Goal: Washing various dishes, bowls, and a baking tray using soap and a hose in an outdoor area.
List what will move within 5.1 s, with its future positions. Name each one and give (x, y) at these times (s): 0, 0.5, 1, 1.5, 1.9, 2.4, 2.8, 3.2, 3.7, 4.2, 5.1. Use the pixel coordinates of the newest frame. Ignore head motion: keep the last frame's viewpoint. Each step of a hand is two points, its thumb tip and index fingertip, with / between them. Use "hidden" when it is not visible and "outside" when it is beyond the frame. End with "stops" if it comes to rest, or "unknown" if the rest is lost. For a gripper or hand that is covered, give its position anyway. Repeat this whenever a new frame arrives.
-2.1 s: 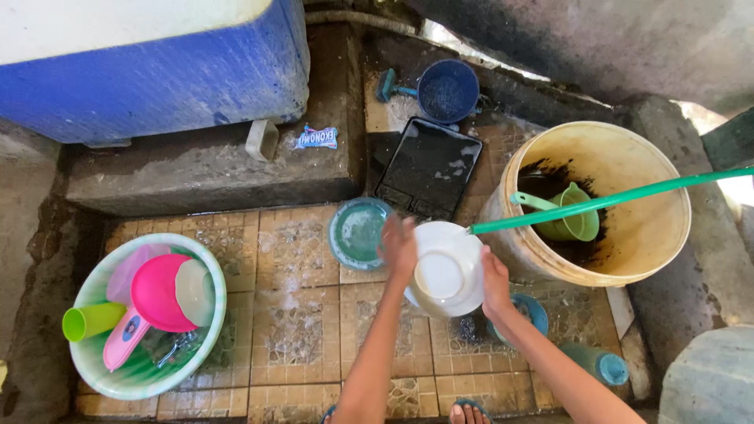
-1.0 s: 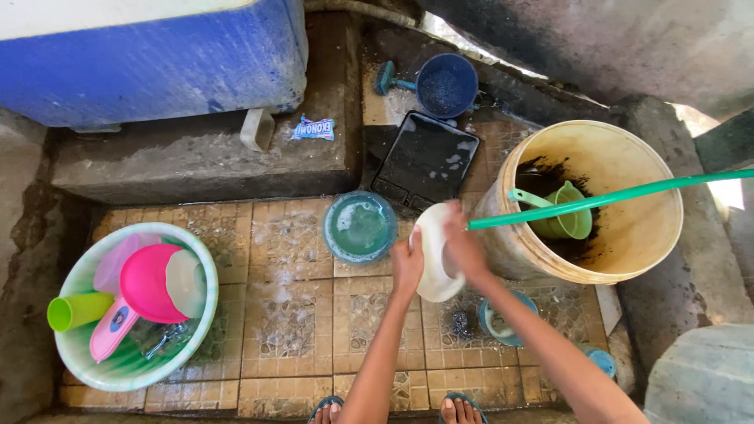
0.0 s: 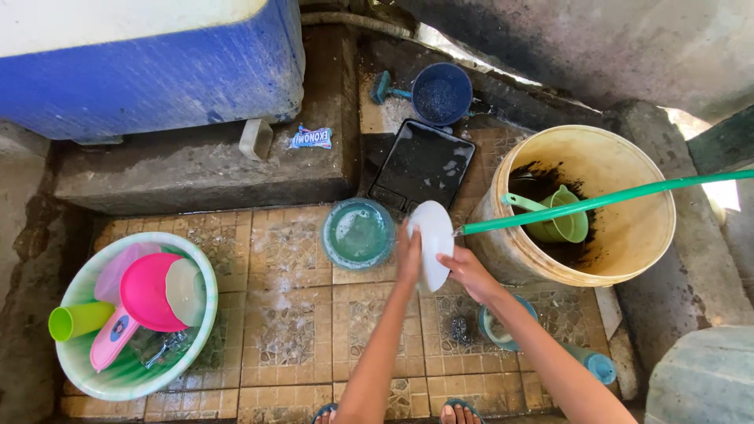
white plate: (431, 245) (415, 237) (420, 243) (427, 257) (431, 262) (424, 252) (420, 242) (235, 238) (118, 269) (140, 276) (155, 273)
left hand: (416, 228)/(405, 218) (378, 253)/(396, 246) (377, 251)/(393, 243) (379, 253)/(393, 248) (404, 255)/(405, 260) (418, 262)/(414, 257) (397, 245)/(403, 244) (268, 236)/(296, 225) (159, 276)/(178, 265) (175, 285)/(186, 267) (368, 276)/(366, 267)
right hand: (440, 253)/(431, 250) (430, 270)/(420, 245) (427, 261)/(414, 233) (437, 244)/(429, 217) (458, 250)/(461, 246) (459, 257)/(461, 246) (456, 262)/(452, 256) (449, 260)/(442, 253) (457, 259)/(451, 252) (447, 236)/(442, 227) (436, 245)/(427, 241)

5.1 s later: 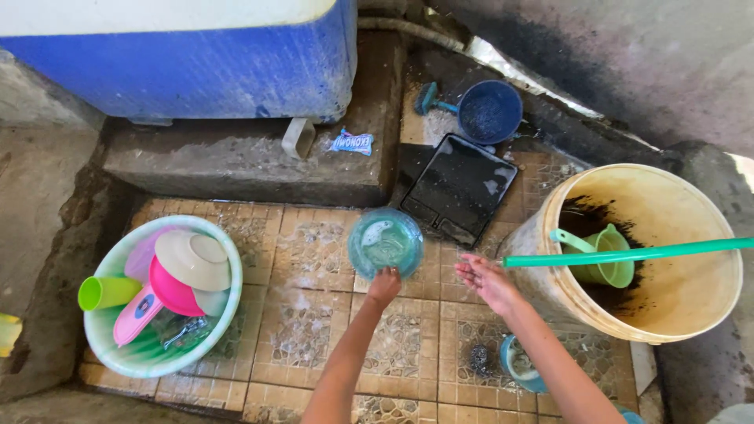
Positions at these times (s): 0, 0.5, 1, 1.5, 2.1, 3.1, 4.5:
clear glass plate: (385, 243) (440, 261) (475, 258) (469, 269) (474, 258) (485, 249) (486, 279)
left hand: (395, 281)/(393, 273) (423, 256)/(428, 258) (439, 266)/(447, 267) (430, 250)/(435, 245) (503, 248)/(500, 227) (486, 268)/(491, 249) (440, 270)/(460, 256)
right hand: (472, 260)/(462, 255) (455, 255)/(449, 244) (454, 272)/(454, 241) (504, 261)/(494, 265) (496, 272)/(490, 268) (518, 260)/(509, 259) (455, 255)/(471, 216)

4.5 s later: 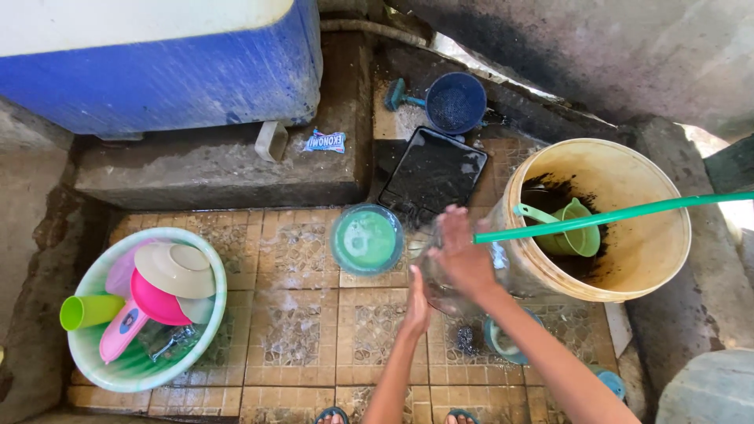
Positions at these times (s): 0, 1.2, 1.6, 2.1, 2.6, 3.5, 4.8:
clear glass plate: (455, 271) (436, 270) (443, 269) (204, 230) (139, 256) (168, 261) (168, 261)
clear glass plate: (366, 239) (366, 239) (366, 239) (366, 239) (366, 239) (366, 239) (417, 265)
left hand: (411, 266)/(432, 251) (418, 270)/(420, 290) (426, 276)/(425, 284) (222, 232)/(222, 230) (161, 257)/(168, 240) (357, 268)/(359, 257) (400, 257)/(407, 263)
right hand: (424, 250)/(436, 211) (454, 267)/(460, 233) (466, 289)/(464, 277) (472, 294)/(467, 289) (459, 295)/(454, 293) (434, 254)/(426, 247) (409, 258)/(403, 240)

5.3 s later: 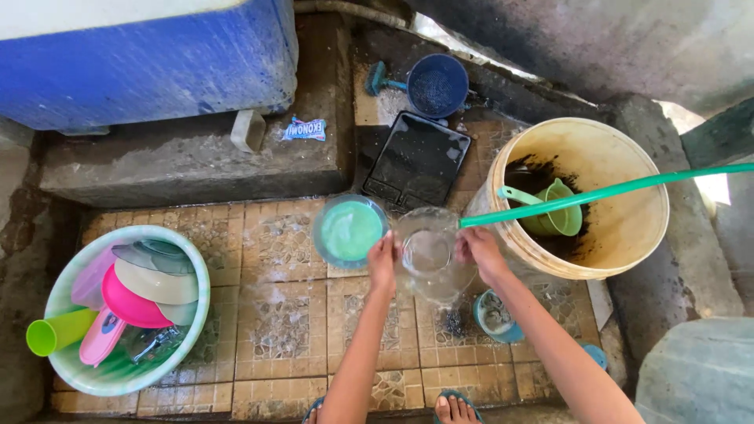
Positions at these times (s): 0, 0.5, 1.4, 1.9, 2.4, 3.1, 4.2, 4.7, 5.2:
clear glass plate: (432, 254) (441, 250) (425, 233) (419, 228) (433, 221) (426, 242) (261, 246) outside (49, 384)
left hand: (389, 234)/(398, 241) (409, 215)/(393, 213) (457, 216)/(457, 198) (418, 230)/(390, 231) (388, 228)/(400, 217) (384, 239)/(400, 236) (255, 251)/(267, 243) (15, 379)/outside (62, 398)/(8, 401)
right hand: (461, 227)/(460, 238) (489, 241)/(475, 250) (459, 221)/(452, 223) (432, 257)/(425, 247) (407, 260)/(395, 228) (440, 233)/(437, 199) (422, 247)/(414, 246) (390, 265)/(386, 255) (368, 271)/(360, 264)

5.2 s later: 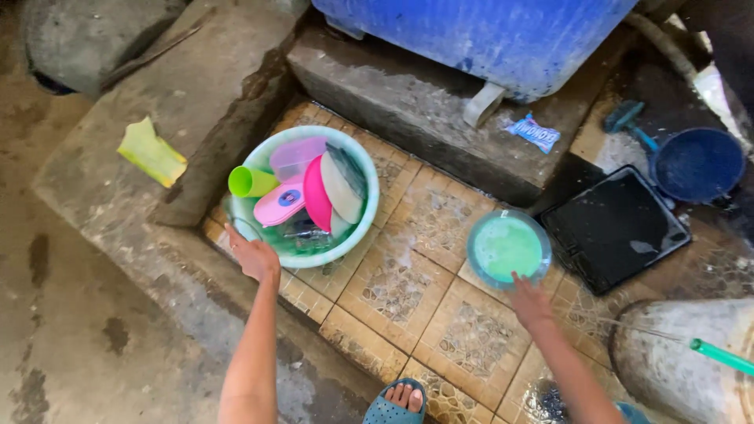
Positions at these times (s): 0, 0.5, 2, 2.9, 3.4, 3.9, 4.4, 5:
clear glass plate: (245, 224) (271, 229) stops
translucent blue plastic plate: (509, 249) (510, 255) (612, 306) (597, 317) (610, 328) (619, 306) (606, 296) (625, 297)
left hand: (251, 242)/(224, 221) (277, 230)/(248, 215) (627, 373)/(648, 339) (549, 276)/(543, 280) (552, 273)/(562, 284) (660, 328)/(671, 307) (557, 261)/(555, 269) (575, 270)/(567, 276)
right hand: (516, 301)/(507, 289) (505, 299)/(502, 287) (630, 333)/(619, 321) (660, 357)/(656, 351) (683, 371)/(672, 364) (641, 321)/(631, 310) (637, 337)/(610, 326) (630, 350)/(672, 333)

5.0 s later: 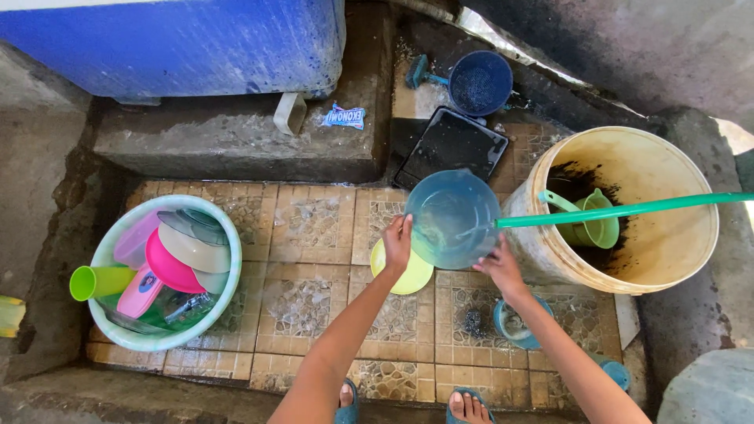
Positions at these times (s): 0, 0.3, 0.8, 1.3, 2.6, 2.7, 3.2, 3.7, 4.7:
translucent blue plastic plate: (452, 219) (444, 234) (467, 212) (461, 225) (28, 310) outside (59, 319) (119, 307) (119, 307)
small yellow plate: (402, 264) (402, 264) (402, 264) (402, 264) (402, 264) (402, 264) (397, 273) (392, 273) (466, 253)
left hand: (410, 217)/(411, 225) (395, 217)/(406, 221) (435, 247)/(438, 247) (419, 240)/(416, 252) (57, 333)/outside (47, 334)/outside (86, 317)/(43, 326) (267, 243)/(274, 233) (442, 244)/(449, 242)
right hand: (479, 257)/(501, 227) (474, 252)/(470, 254) (487, 248)/(500, 232) (485, 248)/(491, 239) (448, 304)/(440, 292) (446, 307)/(441, 296) (439, 310)/(428, 299) (426, 280)/(414, 283) (454, 234)/(459, 211)

